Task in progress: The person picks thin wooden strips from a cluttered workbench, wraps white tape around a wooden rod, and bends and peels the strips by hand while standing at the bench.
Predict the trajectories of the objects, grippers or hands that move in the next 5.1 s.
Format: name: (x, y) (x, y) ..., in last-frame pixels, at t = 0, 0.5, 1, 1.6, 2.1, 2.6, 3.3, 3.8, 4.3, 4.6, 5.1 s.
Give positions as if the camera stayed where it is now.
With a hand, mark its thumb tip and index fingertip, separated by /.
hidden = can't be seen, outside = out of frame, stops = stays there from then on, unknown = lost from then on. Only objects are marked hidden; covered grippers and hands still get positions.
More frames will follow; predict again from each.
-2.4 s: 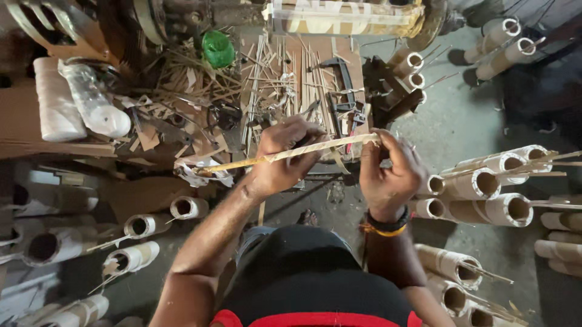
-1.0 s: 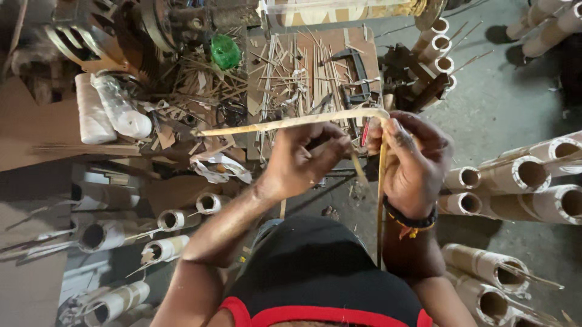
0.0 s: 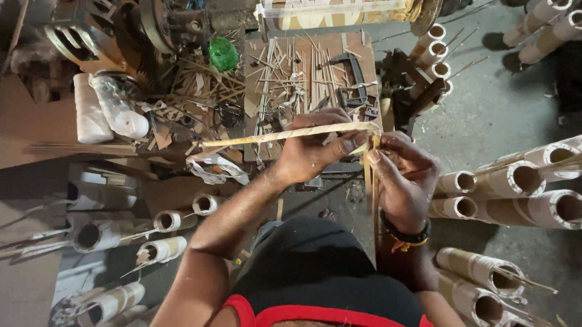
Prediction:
L-shaped wooden strip rod: (374, 131) (368, 138) (365, 141) (358, 142) (356, 141) (356, 134) (357, 167) (372, 102) (356, 112) (364, 119) (353, 120)
white tape strip: (361, 147) (357, 151) (355, 155) (323, 150) (383, 140) (374, 135) (430, 144) (286, 146) (350, 143) (322, 153) (380, 118)
left hand: (358, 145)/(360, 134) (355, 147)/(357, 139) (352, 151)/(352, 141) (350, 134)/(357, 127) (396, 132)/(409, 130) (339, 156)/(341, 148) (421, 152)/(471, 98) (193, 188)/(203, 170) (351, 136)/(355, 107) (341, 134)/(345, 126) (385, 120)/(393, 110)
right hand: (375, 153)/(374, 141) (365, 160)/(363, 149) (361, 162)/(356, 149) (357, 164)/(353, 156) (357, 165)/(356, 159) (357, 158)/(353, 150) (353, 136)/(355, 129) (367, 124)/(364, 116) (353, 134)/(350, 127) (356, 140)/(353, 130) (355, 142)/(352, 136)

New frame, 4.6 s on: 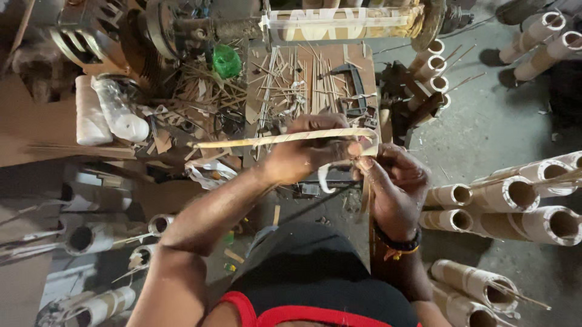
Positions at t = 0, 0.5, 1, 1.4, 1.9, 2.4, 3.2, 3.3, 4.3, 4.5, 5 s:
L-shaped wooden strip rod: (373, 139) (362, 140) (363, 146) (364, 141) (362, 136) (368, 116) (382, 81) (380, 78) (366, 90) (369, 87) (365, 84)
white tape strip: (329, 171) (388, 137) (397, 150) (399, 154) (396, 156) (383, 209) (285, 170) (290, 162) (404, 128) (417, 137) (402, 136)
left hand: (349, 153)/(353, 145) (392, 139)/(401, 130) (414, 145)/(423, 141) (356, 156)/(355, 144) (346, 145)/(354, 136) (358, 125)/(364, 119) (376, 104)/(379, 85) (378, 101)/(383, 80) (418, 129)/(443, 124) (433, 133)/(465, 126) (357, 115)/(361, 106)
right hand: (364, 159)/(362, 148) (364, 162)/(360, 155) (379, 162)/(370, 151) (379, 157)/(374, 148) (412, 166)/(400, 146) (368, 188)/(375, 177) (282, 251)/(269, 236) (347, 192)/(362, 172) (367, 176)/(368, 159) (416, 166)/(396, 128) (417, 145)/(401, 126)

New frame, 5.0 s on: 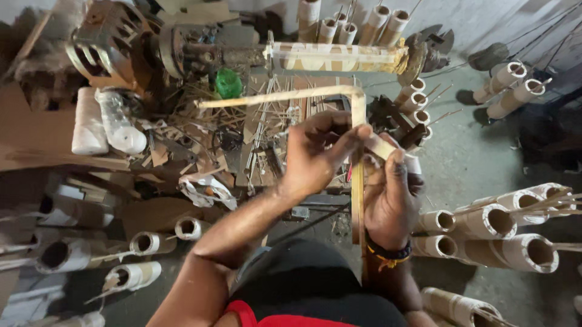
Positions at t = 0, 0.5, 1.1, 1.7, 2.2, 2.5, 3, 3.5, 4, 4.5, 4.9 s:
L-shaped wooden strip rod: (358, 106) (352, 105) (355, 113) (360, 103) (350, 108) (347, 104) (348, 106) (333, 105) stops
white tape strip: (389, 152) (388, 187) (304, 223) (338, 163) (367, 164) (388, 169) (382, 163) (371, 161) stops
left hand: (351, 132)/(355, 125) (349, 128)/(353, 124) (358, 151)/(349, 133) (359, 142)/(359, 119) (371, 176)/(381, 167) (413, 180)/(431, 184) (330, 135)/(349, 140) (332, 135)/(336, 137) (327, 133)/(333, 129) (331, 132)/(333, 133) (324, 115)/(332, 118)
right hand: (402, 160)/(389, 143) (394, 203)/(402, 192) (299, 257)/(290, 245) (361, 181)/(357, 179) (355, 193)/(350, 193) (392, 182)/(369, 165) (401, 181)/(395, 162) (390, 172)/(378, 153) (392, 169)/(379, 151) (383, 170)/(374, 152) (385, 169)/(376, 152)

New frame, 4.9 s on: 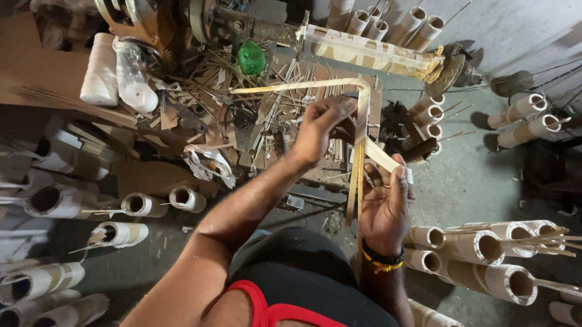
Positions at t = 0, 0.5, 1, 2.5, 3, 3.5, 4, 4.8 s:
L-shaped wooden strip rod: (364, 100) (366, 101) (366, 104) (387, 111) (387, 108) (378, 106) (385, 124) (382, 116)
white tape strip: (387, 161) (387, 163) (390, 174) (364, 173) (398, 188) (396, 184) (403, 193) (407, 221)
left hand: (353, 109)/(360, 114) (356, 109)/(366, 115) (359, 146)/(358, 123) (372, 165)/(379, 148) (389, 203)/(414, 198) (377, 171)/(395, 167) (384, 169)/(386, 175) (360, 198)/(368, 191)
right hand: (402, 175)/(396, 157) (404, 180)/(398, 160) (408, 195)/(405, 178) (374, 201)/(370, 196) (392, 210)/(379, 204) (413, 200)/(400, 183) (425, 219)/(412, 206) (383, 219)/(383, 213)

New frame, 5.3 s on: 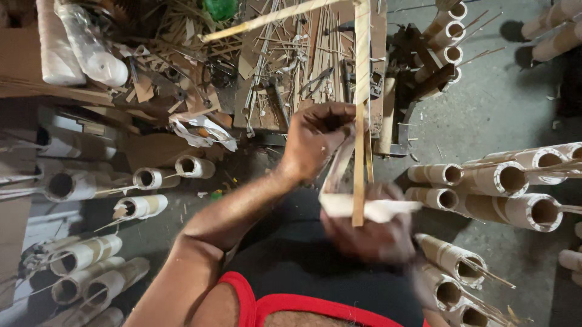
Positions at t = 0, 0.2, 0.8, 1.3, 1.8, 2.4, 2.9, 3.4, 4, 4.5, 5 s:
L-shaped wooden strip rod: (362, 36) (363, 39) (378, 32) (348, 33) (345, 34) (323, 49) (389, 54) (375, 54) (380, 45) (380, 40) (344, 33)
white tape strip: (350, 203) (389, 202) (341, 143) (375, 154) (393, 145) (331, 153) (348, 160) (339, 157) (349, 151) (348, 159) (366, 161)
left hand: (351, 129)/(354, 112) (352, 127)/(354, 111) (328, 159)/(340, 142) (392, 207)/(386, 195) (372, 157)/(362, 139) (335, 143)/(345, 108) (356, 153)/(356, 150) (334, 155)/(330, 160) (334, 169)/(334, 168) (324, 184)/(322, 184) (393, 223)/(388, 205)
right hand: (336, 230)/(344, 219) (445, 290)/(475, 274) (370, 135)/(365, 138) (349, 130)/(352, 109) (390, 128)/(357, 126) (343, 147)/(326, 158) (373, 170)/(371, 167) (370, 167)/(370, 150) (372, 163)/(372, 139) (378, 143)/(369, 148) (348, 148)/(355, 135)

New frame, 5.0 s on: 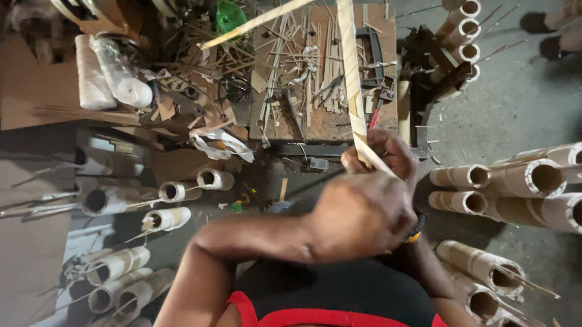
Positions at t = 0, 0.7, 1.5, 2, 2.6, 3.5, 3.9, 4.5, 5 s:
L-shaped wooden strip rod: (347, 41) (323, 53) (326, 80) (344, 88) (349, 86) (341, 78) (355, 68) (332, 72) (346, 77)
white tape strip: (376, 161) (371, 155) (339, 194) (352, 176) (364, 190) (388, 169) (401, 172) (395, 175) (320, 189)
left hand: (408, 222)/(401, 203) (333, 117)/(343, 117) (346, 180)/(329, 118) (354, 188)/(345, 184) (372, 214)/(363, 210) (355, 125)/(362, 129) (368, 152)/(365, 144) (357, 157)/(352, 146) (360, 153)/(350, 147)
right hand: (358, 150)/(365, 137) (355, 156)/(341, 166) (350, 176)/(349, 177) (376, 190)/(373, 175) (343, 172)/(365, 169) (387, 173)/(375, 166) (405, 173)/(396, 162) (385, 172)/(384, 171) (314, 229)/(299, 222)

